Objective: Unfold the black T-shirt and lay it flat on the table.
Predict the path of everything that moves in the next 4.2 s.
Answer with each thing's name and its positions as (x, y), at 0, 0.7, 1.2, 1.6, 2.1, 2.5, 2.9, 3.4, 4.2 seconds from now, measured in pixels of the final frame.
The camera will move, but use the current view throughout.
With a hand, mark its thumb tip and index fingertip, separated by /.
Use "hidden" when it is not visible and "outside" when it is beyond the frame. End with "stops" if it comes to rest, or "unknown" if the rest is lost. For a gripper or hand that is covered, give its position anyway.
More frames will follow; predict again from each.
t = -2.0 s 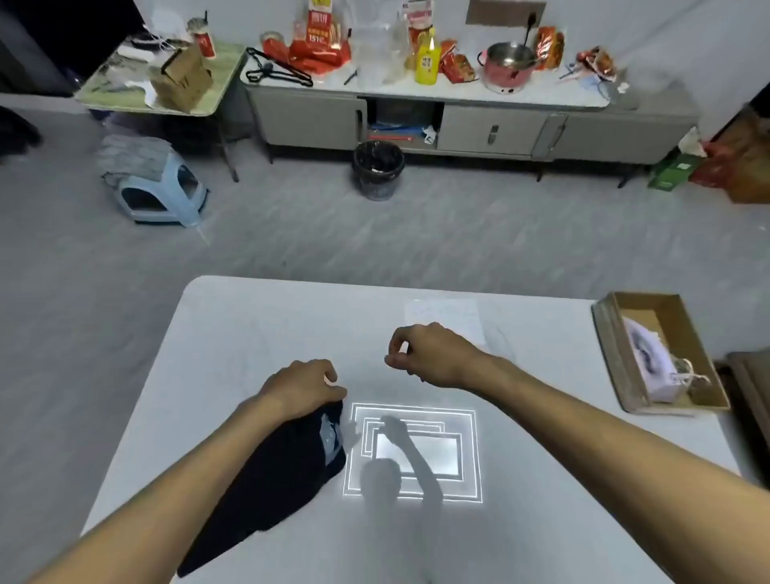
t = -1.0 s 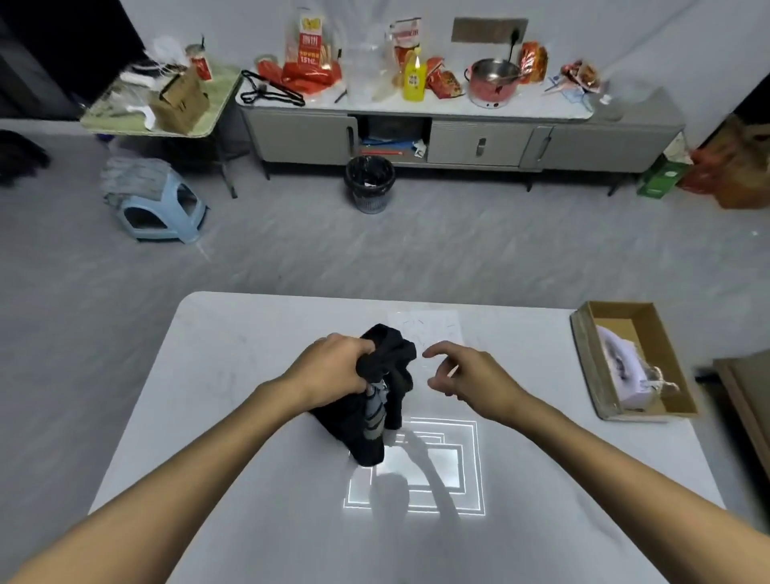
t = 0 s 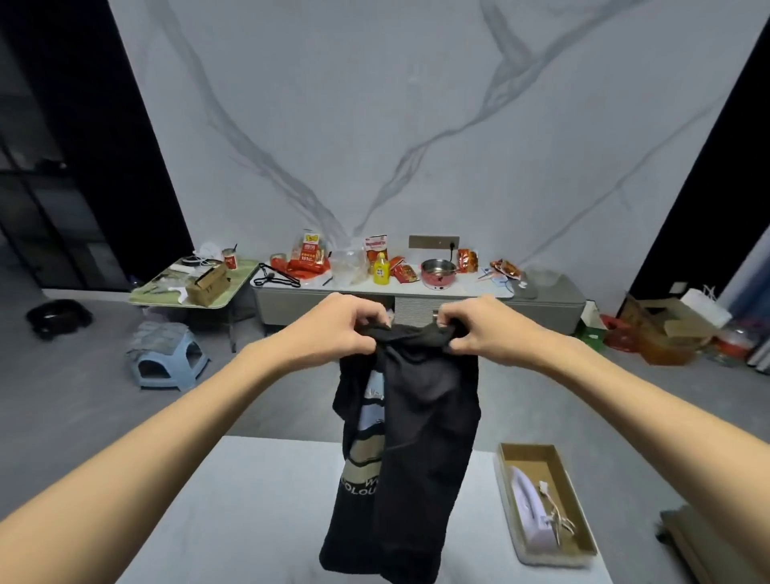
black printed T-shirt: (403, 446) (409, 409) (426, 423) (378, 431) (358, 422) (389, 434) (399, 454) (387, 445) (392, 435)
left hand: (369, 347)/(381, 342) (411, 343)/(397, 331) (338, 322)/(339, 335) (337, 254)/(318, 283) (282, 318)/(289, 296) (281, 287)/(332, 270) (309, 321)/(300, 307) (300, 317)/(279, 291) (262, 295)/(274, 304)
right hand: (451, 343)/(451, 337) (459, 246)/(455, 244) (522, 255)/(504, 251) (501, 318)/(487, 314) (493, 296)/(503, 293) (501, 280)/(502, 276) (508, 323)/(514, 314) (503, 308)/(506, 296) (506, 273)/(495, 272)

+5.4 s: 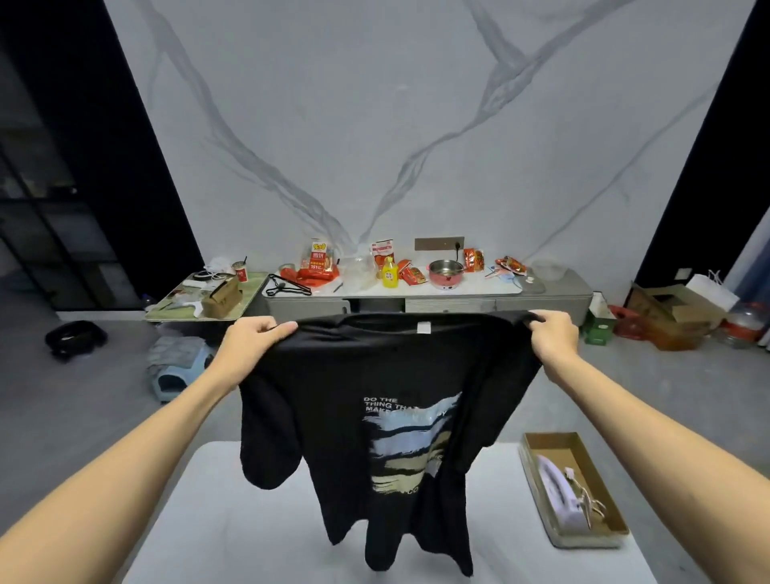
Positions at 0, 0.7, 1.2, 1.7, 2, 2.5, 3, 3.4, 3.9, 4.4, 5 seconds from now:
black printed T-shirt: (397, 427) (428, 434) (458, 579) (416, 531) (387, 559) outside (391, 577) outside (394, 579) (399, 571) (394, 583)
left hand: (296, 325)/(266, 343) (296, 380)/(290, 408) (312, 469)/(294, 499) (302, 514)/(307, 532) (291, 561)/(297, 580) outside outside outside/(339, 572) outside/(387, 542) outside/(403, 538) outside
right hand: (535, 324)/(520, 313) (515, 372)/(505, 378) (539, 373)/(525, 372) (398, 385)/(395, 386) (365, 443)/(369, 448) (321, 518)/(319, 498) outside (459, 553)/(470, 536) (502, 491)/(504, 492) (507, 500)/(512, 494) outside

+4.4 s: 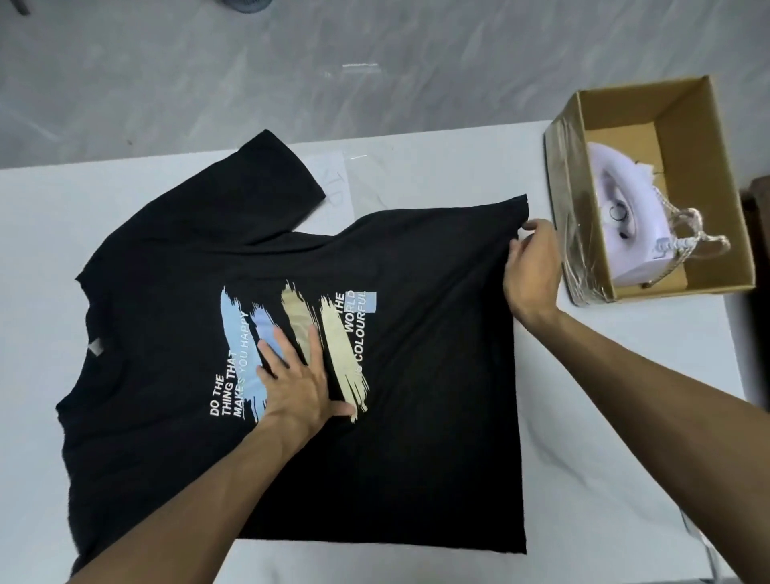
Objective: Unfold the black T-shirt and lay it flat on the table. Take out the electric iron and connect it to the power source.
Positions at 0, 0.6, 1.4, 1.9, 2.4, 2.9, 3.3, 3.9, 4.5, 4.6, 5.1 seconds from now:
black printed T-shirt: (301, 367) (301, 371) (306, 378) (306, 360) (312, 362) (312, 362) (312, 362) (338, 361) (314, 357) stops
white plug with braided cord: hidden hidden hidden hidden hidden hidden hidden hidden (650, 181) (650, 181) (680, 173)
left hand: (356, 401)/(301, 324) (299, 458)/(252, 396) (196, 313)/(160, 287) (211, 297)/(171, 276) (239, 278)/(208, 249) (283, 295)/(254, 261) (285, 420)/(252, 382) (149, 531)/(133, 532) (418, 400)/(416, 385) (491, 362)/(490, 354) (686, 207)/(637, 196)
right hand: (512, 242)/(523, 229) (532, 496)/(539, 470) (299, 229)/(326, 207) (309, 173)/(310, 139) (429, 256)/(449, 226) (458, 321)/(473, 287) (484, 449)/(503, 410) (314, 538)/(281, 500) (594, 379)/(575, 372) (692, 329)/(668, 321) (710, 184)/(681, 214)

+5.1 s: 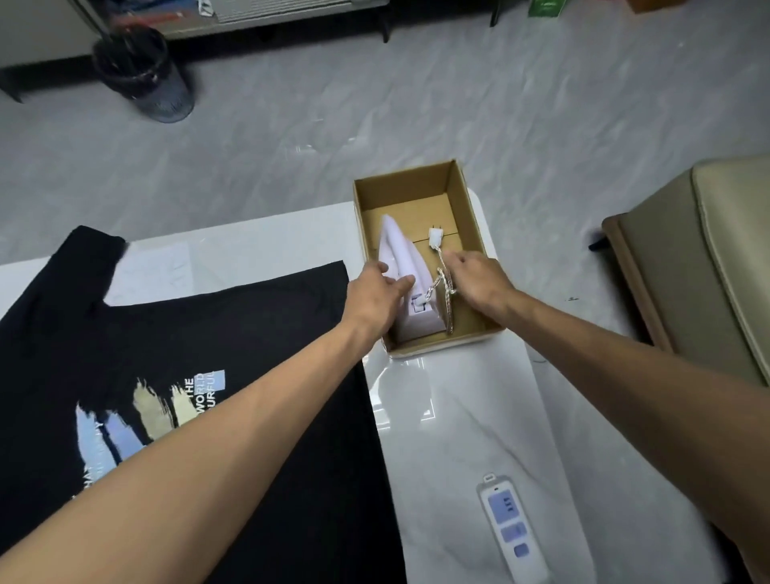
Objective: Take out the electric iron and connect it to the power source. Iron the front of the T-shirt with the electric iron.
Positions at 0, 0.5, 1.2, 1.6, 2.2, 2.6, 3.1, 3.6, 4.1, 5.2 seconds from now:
lavender electric iron: (408, 283) (414, 279) (262, 416) (280, 491) (318, 466) (318, 466) (318, 466) (318, 466) (318, 466) (257, 494)
white plug with braided cord: (436, 238) (451, 198) (376, 392) outside (529, 571) (529, 565) (526, 560) (516, 546) (515, 549) (491, 558)
white and blue power strip: (513, 530) (513, 530) (513, 530) (513, 530) (513, 530) (509, 524) (508, 519) stops
left hand: (411, 271)/(389, 263) (418, 266)/(374, 242) (225, 437)/(219, 390) (271, 516)/(256, 477) (415, 523)/(430, 473) (485, 516)/(510, 482) (486, 514)/(509, 486) (485, 517)/(510, 488) (452, 499)/(470, 464) (103, 546)/(137, 504)
right hand: (442, 248)/(444, 272) (466, 221)/(456, 222) (407, 436)/(379, 445) outside (531, 576)/(541, 575) (529, 563)/(542, 553) (520, 551)/(539, 549) (515, 538)/(529, 532) (511, 540)/(528, 537) (230, 479)/(245, 504)

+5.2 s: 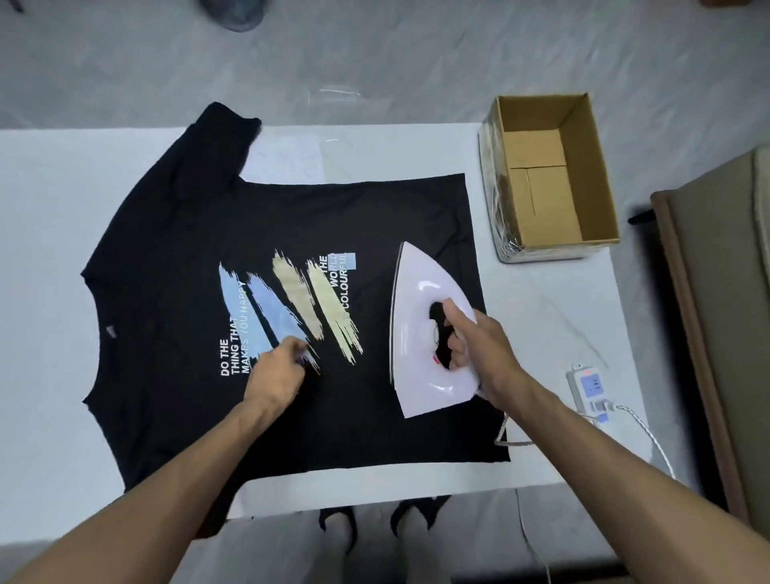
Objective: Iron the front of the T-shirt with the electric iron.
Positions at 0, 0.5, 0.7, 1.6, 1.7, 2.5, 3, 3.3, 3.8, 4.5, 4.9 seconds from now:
lavender electric iron: (431, 334) (284, 312) (230, 338) (166, 278) (191, 273) (146, 280) (138, 281) (153, 272) (138, 272) (141, 276) (175, 264)
left hand: (280, 369)/(296, 346) (157, 392)/(151, 356) (136, 347)/(119, 312) (126, 288)/(101, 262) (121, 287)/(94, 263) (108, 297)/(88, 274) (106, 294)/(82, 273) (118, 294)/(90, 273) stops
right hand: (441, 303)/(446, 327) (277, 315)/(286, 313) (201, 312)/(219, 303) (137, 246)/(146, 217) (157, 244)/(166, 216) (117, 261)/(104, 227) (104, 261)/(100, 232) (133, 251)/(120, 222) (108, 250)/(100, 222) (115, 258)/(101, 228) (153, 239)/(147, 209)

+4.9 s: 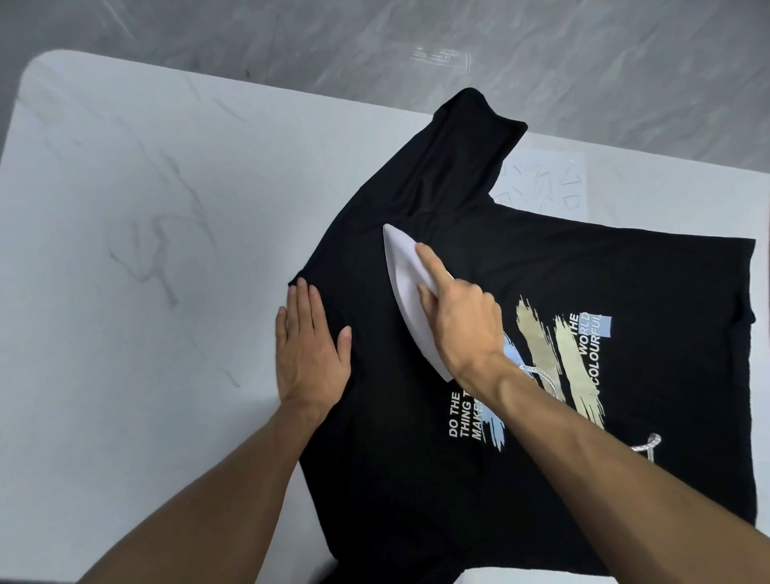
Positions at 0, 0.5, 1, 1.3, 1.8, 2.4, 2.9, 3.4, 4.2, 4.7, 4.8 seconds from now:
lavender electric iron: (421, 301) (375, 300) (407, 286) (369, 301) (361, 298) (439, 276) (440, 277) (417, 282) (378, 293) (408, 284) (410, 269)
left hand: (340, 326)/(304, 289) (339, 326)/(303, 290) (339, 324)/(304, 289) (334, 324)/(298, 291) (342, 324)/(299, 292) (358, 327)/(334, 286) (399, 320)/(376, 265) (338, 330)/(294, 283) (339, 322)/(309, 277) (356, 286)/(318, 253) (356, 278)/(314, 250)
right hand: (431, 279)/(427, 238) (379, 284)/(364, 242) (411, 265)/(403, 224) (369, 282)/(354, 242) (369, 287)/(346, 244) (448, 248)/(444, 211) (450, 247)/(446, 211) (419, 261)/(412, 216) (395, 272)/(376, 228) (408, 259)/(397, 218) (409, 244)/(403, 208)

